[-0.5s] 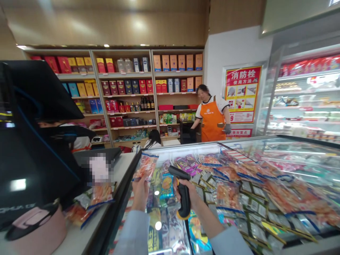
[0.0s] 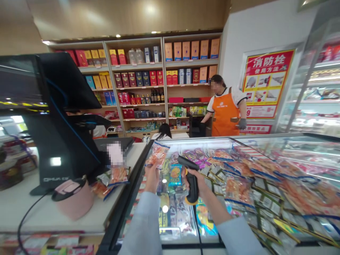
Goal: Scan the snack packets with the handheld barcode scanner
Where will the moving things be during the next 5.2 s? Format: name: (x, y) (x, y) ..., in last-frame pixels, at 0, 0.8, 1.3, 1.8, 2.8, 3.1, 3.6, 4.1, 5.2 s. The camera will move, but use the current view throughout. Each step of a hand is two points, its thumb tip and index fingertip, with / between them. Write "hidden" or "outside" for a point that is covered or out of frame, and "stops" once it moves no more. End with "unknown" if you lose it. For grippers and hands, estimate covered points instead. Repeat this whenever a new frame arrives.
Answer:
black and yellow barcode scanner: (191, 179) (159, 185) (158, 185) (186, 181) (266, 196) (264, 197) (263, 196) (250, 193) (245, 187)
orange snack packet with blue edge: (158, 155) (112, 168) (111, 170) (110, 177) stops
small silver and olive snack packet: hidden hidden hidden hidden hidden hidden (203, 173) (196, 159) (198, 152)
left hand: (160, 160)/(155, 157) (117, 166)/(107, 159) (114, 170)/(106, 163) (132, 161)/(124, 150) (208, 177)/(207, 171) (206, 174)/(206, 175) (202, 174)/(200, 172) (194, 166)/(193, 161) (194, 163)/(195, 159)
right hand: (188, 169)/(185, 175) (157, 174)/(153, 181) (156, 175)/(152, 182) (184, 166)/(179, 172) (264, 185)/(257, 187) (262, 184)/(255, 188) (262, 182)/(254, 190) (244, 181)/(240, 187) (236, 176)/(235, 180)

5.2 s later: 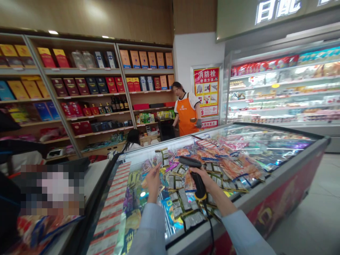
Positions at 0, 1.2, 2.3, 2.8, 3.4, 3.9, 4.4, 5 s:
black and yellow barcode scanner: (197, 177) (123, 210) (123, 213) (127, 206) (159, 179) (203, 182) (204, 185) (203, 191)
small silver and olive snack packet: (162, 157) hidden (84, 200) (86, 199) stops
small silver and olive snack packet: hidden hidden hidden hidden hidden hidden (172, 181) (163, 167)
right hand: (190, 170)/(190, 174) (120, 199)/(116, 206) (121, 201)/(116, 210) (127, 196)/(123, 202) (157, 169)/(155, 174) (199, 172)/(198, 177) (201, 174)/(201, 184) (198, 179)/(197, 188)

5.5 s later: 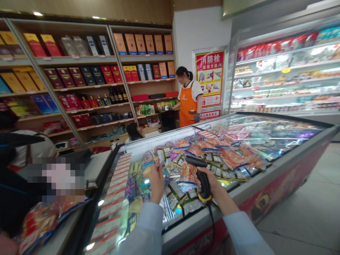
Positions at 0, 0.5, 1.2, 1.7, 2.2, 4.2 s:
black and yellow barcode scanner: (202, 178) (204, 174) (136, 201) (136, 203) (141, 197) (202, 172)
small silver and olive snack packet: (164, 156) (156, 157) (69, 211) (101, 218) stops
left hand: (160, 167)/(160, 169) (153, 168)/(153, 169) (62, 220)/(53, 216) (71, 223)/(64, 215) (72, 220)/(66, 213) (151, 170)/(155, 164)
right hand: (198, 169)/(196, 176) (200, 164)/(199, 169) (133, 192)/(132, 197) (134, 192)/(132, 197) (140, 187)/(139, 192) (199, 163)/(196, 168)

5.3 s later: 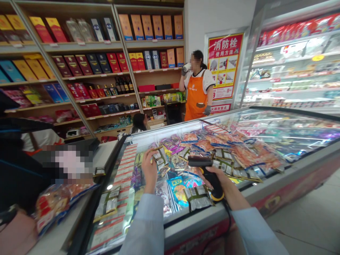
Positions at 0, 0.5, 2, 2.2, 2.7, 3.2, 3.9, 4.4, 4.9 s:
black and yellow barcode scanner: (210, 176) (209, 177) (136, 184) (136, 187) (140, 188) (138, 187) (159, 171) (220, 169) (227, 170)
small silver and olive snack packet: (161, 159) (162, 159) (98, 190) (102, 187) (106, 187) (107, 186) (105, 185) (104, 191) (104, 191)
orange snack packet with blue edge: (199, 160) (199, 160) (199, 160) (199, 160) (199, 160) (199, 160) (199, 160) (196, 164) (192, 162)
left hand: (152, 158)/(158, 153) (154, 157)/(161, 154) (85, 190)/(90, 186) (96, 188)/(91, 187) (99, 190)/(90, 187) (102, 184)/(99, 183) (103, 181)/(101, 179) (185, 167)/(181, 157) (193, 173)/(189, 153)
right hand: (207, 169)/(198, 172) (205, 170)/(198, 175) (135, 171)/(131, 177) (135, 174)/(131, 180) (138, 176)/(133, 184) (137, 175)/(133, 182) (159, 159)/(154, 163) (220, 159)/(216, 161) (228, 162)/(224, 164)

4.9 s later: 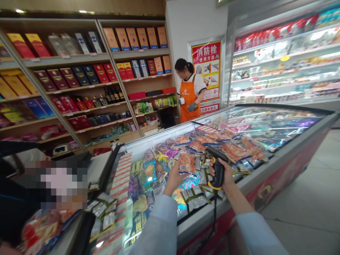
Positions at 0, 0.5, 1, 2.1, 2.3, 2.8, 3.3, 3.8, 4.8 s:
black and yellow barcode scanner: (218, 167) (214, 177) (214, 176) (220, 171) (205, 167) (145, 186) (141, 191) (142, 191) (207, 159)
orange snack packet with blue edge: (187, 164) (160, 150) (160, 149) (148, 152) (126, 160) (91, 201) (92, 209) (95, 208) (110, 206)
left hand: (188, 174)/(183, 155) (164, 162)/(159, 149) (164, 162)/(160, 149) (153, 162)/(143, 150) (135, 171)/(121, 159) (99, 209)/(79, 201) (90, 219)/(76, 216) (91, 220)/(80, 217) (171, 161)/(164, 153)
right hand: (218, 159)/(215, 161) (212, 167)/(208, 170) (212, 168)/(209, 171) (219, 160)/(215, 163) (206, 158)/(202, 162) (143, 175)/(139, 180) (140, 179)/(136, 186) (141, 179)/(137, 185) (208, 151)/(203, 153)

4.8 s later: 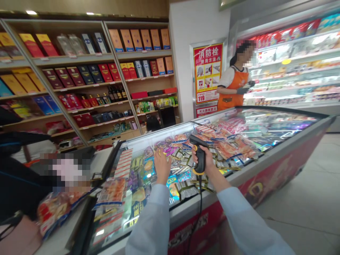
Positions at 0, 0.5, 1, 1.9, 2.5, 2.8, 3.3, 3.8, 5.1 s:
black and yellow barcode scanner: (200, 154) (213, 155) (213, 157) (213, 161) (213, 160) (214, 158) (164, 162) (137, 181) (147, 173)
small silver and olive snack packet: hidden (179, 155) (178, 151) (174, 144) (174, 144) (162, 148) (85, 179) (86, 206) (88, 205)
left hand: (168, 156)/(162, 149) (178, 158)/(170, 151) (176, 156)/(175, 155) (174, 150)/(172, 149) (174, 150)/(172, 148) (164, 154)/(161, 153) (91, 186)/(88, 188) (89, 212)/(82, 214) (87, 213)/(83, 205)
right hand: (200, 147)/(197, 149) (213, 149)/(210, 152) (212, 150)/(209, 152) (213, 152)/(208, 157) (214, 152)/(210, 155) (214, 150)/(211, 153) (164, 153)/(161, 157) (136, 172)/(134, 177) (145, 164)/(142, 169)

